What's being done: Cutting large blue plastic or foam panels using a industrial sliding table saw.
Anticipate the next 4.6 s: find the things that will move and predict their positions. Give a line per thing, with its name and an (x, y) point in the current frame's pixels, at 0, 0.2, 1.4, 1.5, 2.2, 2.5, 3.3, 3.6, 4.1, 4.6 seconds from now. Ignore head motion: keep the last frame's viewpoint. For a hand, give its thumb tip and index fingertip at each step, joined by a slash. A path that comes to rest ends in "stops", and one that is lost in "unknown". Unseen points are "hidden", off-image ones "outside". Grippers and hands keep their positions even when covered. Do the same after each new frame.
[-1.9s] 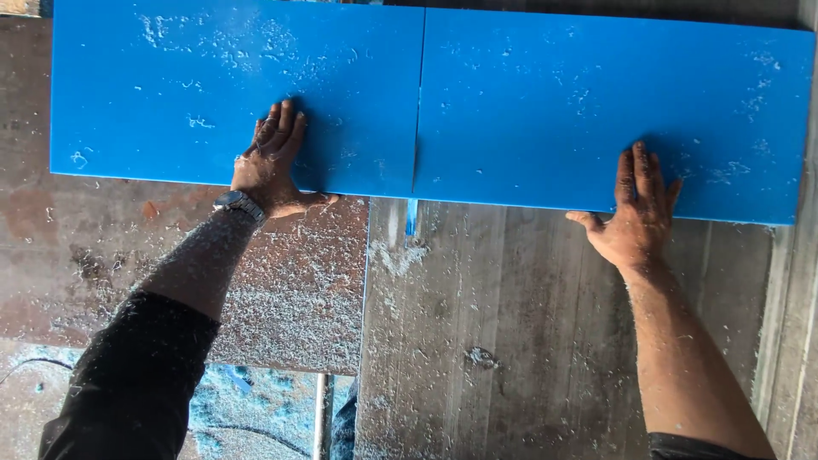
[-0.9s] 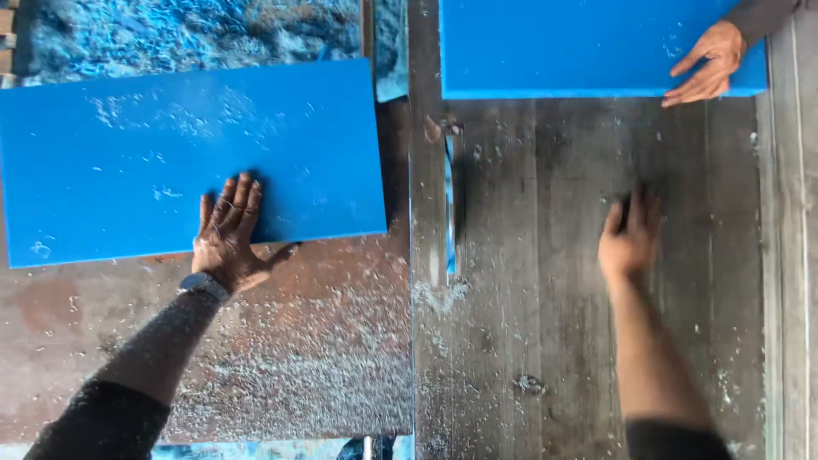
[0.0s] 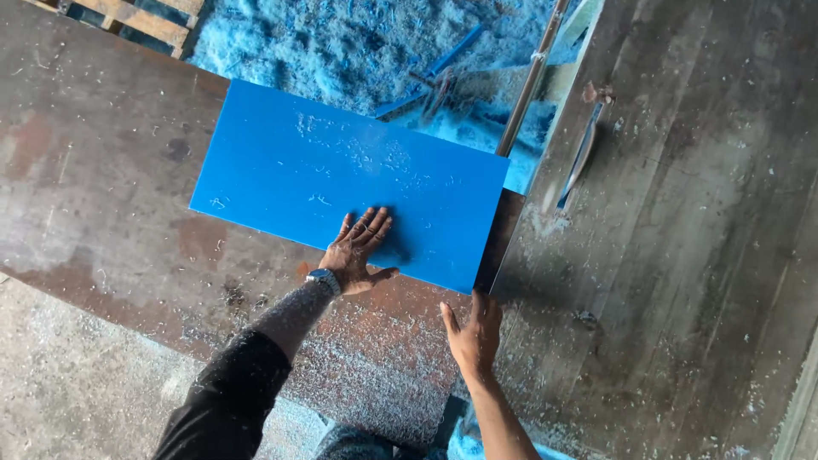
blue plastic panel: (351, 183) (352, 186) (489, 328) (522, 340) (559, 346) (572, 364) (539, 343) (561, 352) (532, 342) (567, 347)
rusty sliding saw table: (192, 230) (187, 239) (254, 251) stops
left hand: (398, 271)/(392, 219) (375, 239)/(371, 214) (381, 296)/(363, 268) (411, 308)/(393, 280) (420, 323)/(408, 315) (423, 333)/(409, 330) (445, 342)/(425, 329) (445, 340)/(423, 329) (445, 337)/(423, 331) (449, 333)/(425, 321)
right hand: (444, 306)/(473, 291) (447, 301)/(467, 297) (590, 447)/outside (622, 448)/outside (694, 415)/(714, 433) (753, 361)/(741, 373) outside outside outside outside

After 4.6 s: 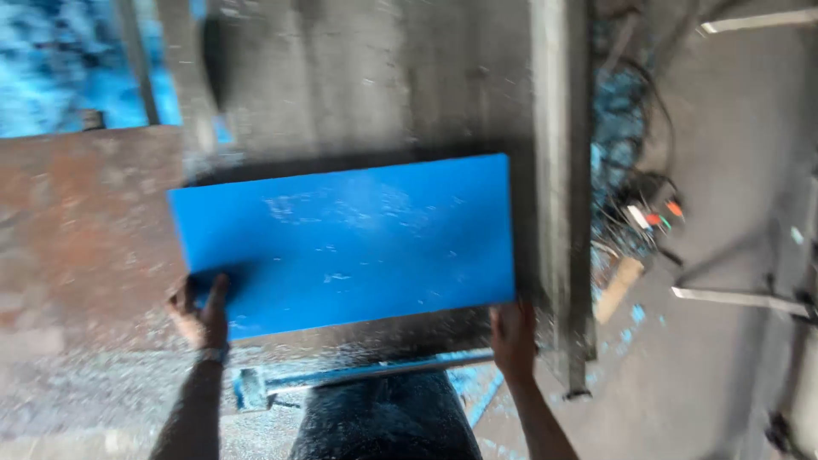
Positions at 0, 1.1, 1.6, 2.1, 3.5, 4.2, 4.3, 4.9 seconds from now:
blue plastic panel: (351, 245) (390, 233) (390, 225) (387, 219) (397, 213) (398, 206) (399, 205) (403, 199)
left hand: (223, 278)/(197, 276) (253, 250)/(221, 236) (244, 245)/(216, 234) (251, 244)/(215, 232) (408, 285)/(392, 216) (418, 280)/(393, 210) (417, 279)/(393, 210) (411, 279)/(387, 203)
right hand: (491, 313)/(503, 300) (507, 293)/(506, 302) (507, 292)/(506, 296) (508, 285)/(503, 294) (438, 282)/(458, 229) (436, 277)/(456, 225) (435, 277)/(456, 225) (423, 275)/(452, 223)

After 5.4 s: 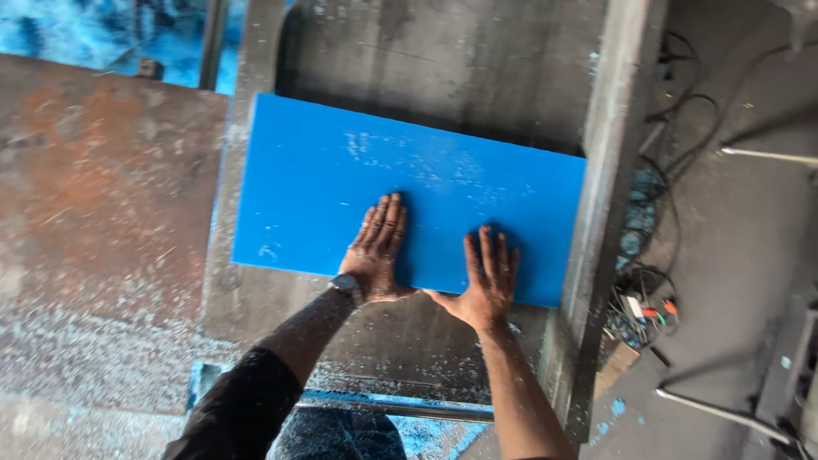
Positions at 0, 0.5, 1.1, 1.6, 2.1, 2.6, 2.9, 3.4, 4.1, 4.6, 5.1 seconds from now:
blue plastic panel: (409, 202) (409, 199) (411, 193) (409, 200) (438, 184) (423, 173) (429, 174) (429, 161) (428, 144) (427, 139) (432, 132)
narrow blue offcut strip: hidden hidden hidden hidden hidden hidden hidden hidden (283, 123) (257, 115) (248, 100)
left hand: (416, 279)/(406, 207) (415, 284)/(402, 203) (420, 277)/(402, 195) (408, 281)/(396, 195) (434, 255)/(422, 185) (432, 264)/(416, 174) (431, 241)/(423, 171) (417, 196)/(434, 156) (441, 233)/(424, 145) (438, 230)/(425, 140) (443, 200)/(432, 130)
right hand: (429, 286)/(465, 236) (431, 281)/(465, 229) (433, 274)/(466, 219) (428, 276)/(464, 219) (447, 266)/(484, 213) (443, 258)/(482, 203) (443, 256)/(485, 202) (448, 249)/(490, 193) (449, 234)/(489, 176) (449, 228)/(489, 170) (450, 220)/(493, 163)

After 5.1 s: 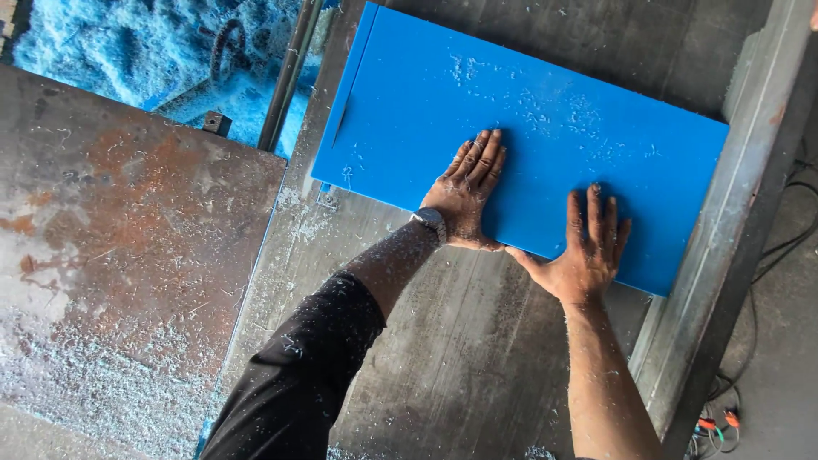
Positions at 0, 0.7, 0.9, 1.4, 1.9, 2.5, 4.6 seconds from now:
blue plastic panel: (518, 149) (521, 139) (525, 131) (527, 49) outside outside hidden
narrow blue offcut strip: (344, 89) (345, 66) (341, 55) (341, 55) (341, 55) (341, 55) hidden
rusty sliding saw table: (121, 262) (121, 262) (121, 262) (121, 262) (121, 262) (121, 262) (55, 281)
left hand: (504, 222)/(509, 145) (506, 213)/(514, 136) (509, 181)/(517, 123) (510, 161)/(512, 41) (507, 69)/(510, 33) (576, 174)/(583, 134) (142, 358)/(130, 344)
right hand: (508, 245)/(570, 191) (507, 235)/(573, 181) (512, 223)/(576, 177) (506, 386)/(542, 363) (496, 368)/(531, 345) (502, 340)/(538, 316) outside

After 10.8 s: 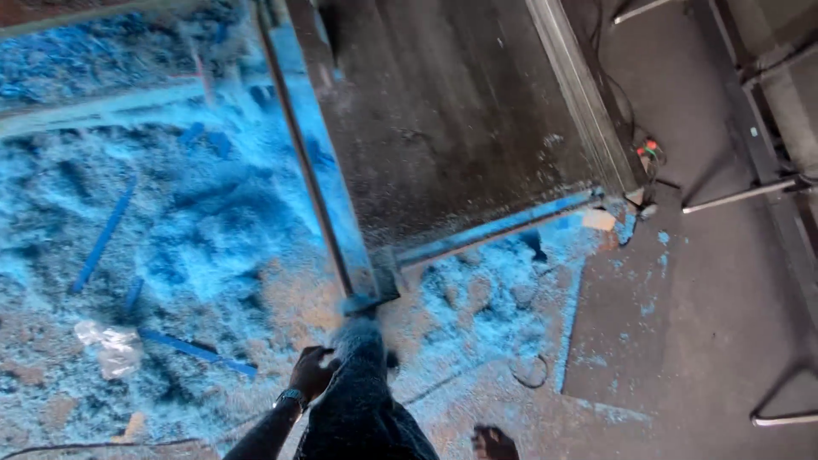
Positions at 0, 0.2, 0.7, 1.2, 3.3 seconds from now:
metal rip fence: (582, 89) (582, 89) (582, 89) (582, 89) (578, 186)
left hand: (339, 360)/(331, 347) (389, 345)/(381, 325) (507, 213)/(487, 186) (554, 309)/(533, 325) (483, 237)/(454, 217)

